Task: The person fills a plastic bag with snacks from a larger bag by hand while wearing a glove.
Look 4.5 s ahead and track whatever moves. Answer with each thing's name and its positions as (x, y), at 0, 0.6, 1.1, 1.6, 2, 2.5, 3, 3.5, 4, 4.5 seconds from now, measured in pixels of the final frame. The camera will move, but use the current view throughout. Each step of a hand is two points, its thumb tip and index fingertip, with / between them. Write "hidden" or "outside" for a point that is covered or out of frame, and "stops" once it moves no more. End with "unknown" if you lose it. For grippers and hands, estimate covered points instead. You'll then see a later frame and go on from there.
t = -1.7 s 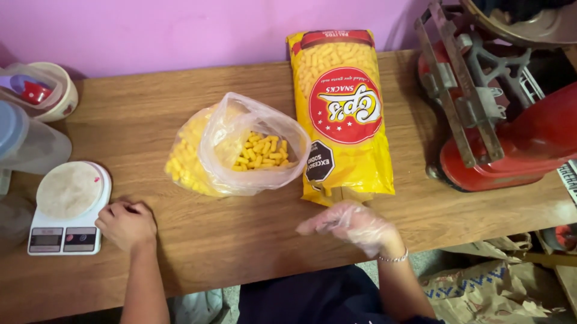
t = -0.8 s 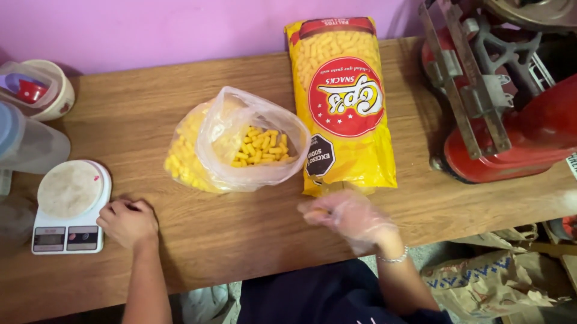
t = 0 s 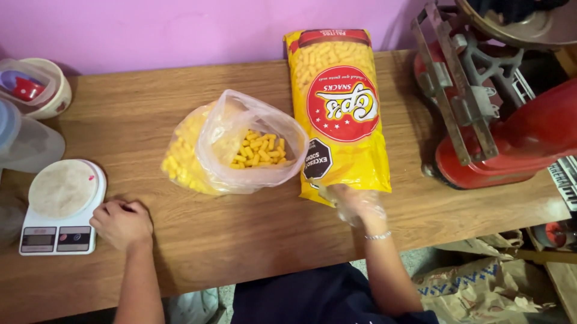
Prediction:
yellow snack stick: hidden (326, 206) (278, 154) hidden hidden hidden hidden hidden hidden hidden
right hand: (345, 204)/(330, 186) (318, 204)/(336, 213) (287, 187)/(287, 147) (351, 216)/(319, 197) (334, 191)/(324, 176) (346, 184)/(337, 172) (358, 204)/(350, 192) (338, 199)/(331, 186) (339, 198)/(331, 184) (326, 210)/(303, 189)

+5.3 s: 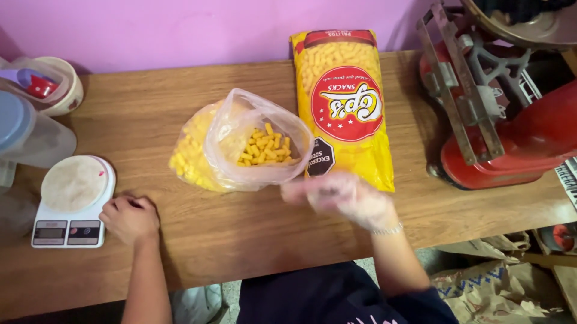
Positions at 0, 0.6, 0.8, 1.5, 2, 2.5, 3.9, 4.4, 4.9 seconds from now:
right hand: (315, 206)/(293, 190) (341, 191)/(349, 195) (351, 216)/(349, 195) (346, 217)/(340, 190) (286, 180)/(290, 149) (337, 228)/(324, 212) (305, 199)/(305, 199) (312, 197)/(300, 180) (365, 222)/(342, 193)

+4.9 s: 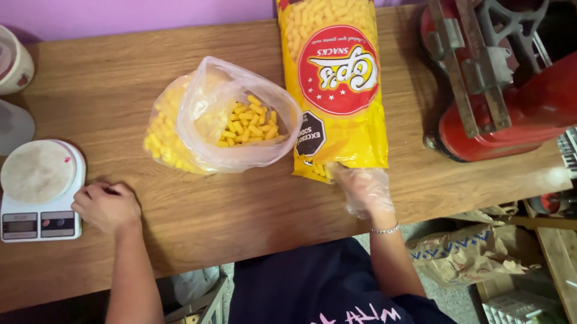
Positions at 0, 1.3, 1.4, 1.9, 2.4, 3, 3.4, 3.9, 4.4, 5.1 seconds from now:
right hand: (352, 196)/(330, 168) (337, 188)/(325, 172) (329, 170)/(338, 175) (291, 164)/(286, 149) (316, 189)/(311, 191) (314, 178)/(320, 170) (319, 173)/(322, 166) (343, 193)/(329, 177) (274, 149)/(270, 124) (342, 196)/(324, 176)

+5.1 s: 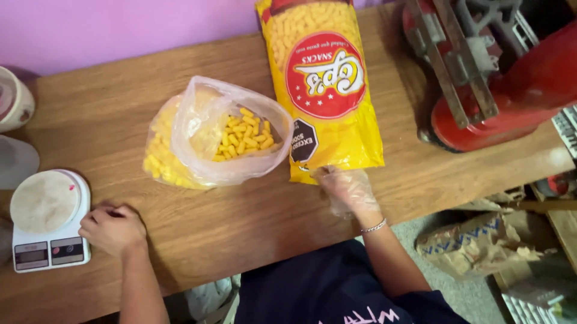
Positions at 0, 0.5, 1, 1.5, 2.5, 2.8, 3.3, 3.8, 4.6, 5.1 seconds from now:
yellow snack stick: hidden hidden hidden hidden (301, 216) (253, 160) hidden hidden hidden hidden
left hand: (113, 211)/(108, 210) (112, 215)/(107, 214) (109, 218)/(103, 215) (109, 221)/(102, 220) (108, 221)/(102, 218) (108, 221)/(101, 217) (108, 220)/(101, 218) (110, 218)/(103, 216) (110, 218)/(104, 217) (107, 222)/(101, 221)
right hand: (338, 197)/(319, 178) (340, 211)/(313, 172) (274, 175)/(284, 181) (302, 211)/(296, 205) (302, 219)/(287, 207) (271, 184)/(268, 145) (358, 205)/(322, 175) (329, 194)/(334, 182) (288, 174)/(283, 149) (355, 210)/(312, 185)

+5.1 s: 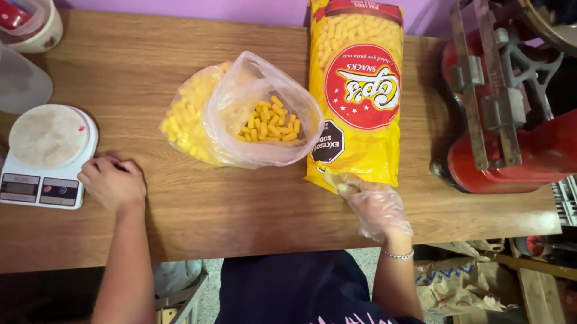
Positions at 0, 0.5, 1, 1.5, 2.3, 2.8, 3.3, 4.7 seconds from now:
right hand: (364, 213)/(329, 179) (341, 203)/(326, 179) (313, 188)/(306, 173) (332, 200)/(316, 190) (351, 206)/(328, 184) (311, 168)/(326, 136) (359, 205)/(333, 173) (314, 174)/(311, 150)

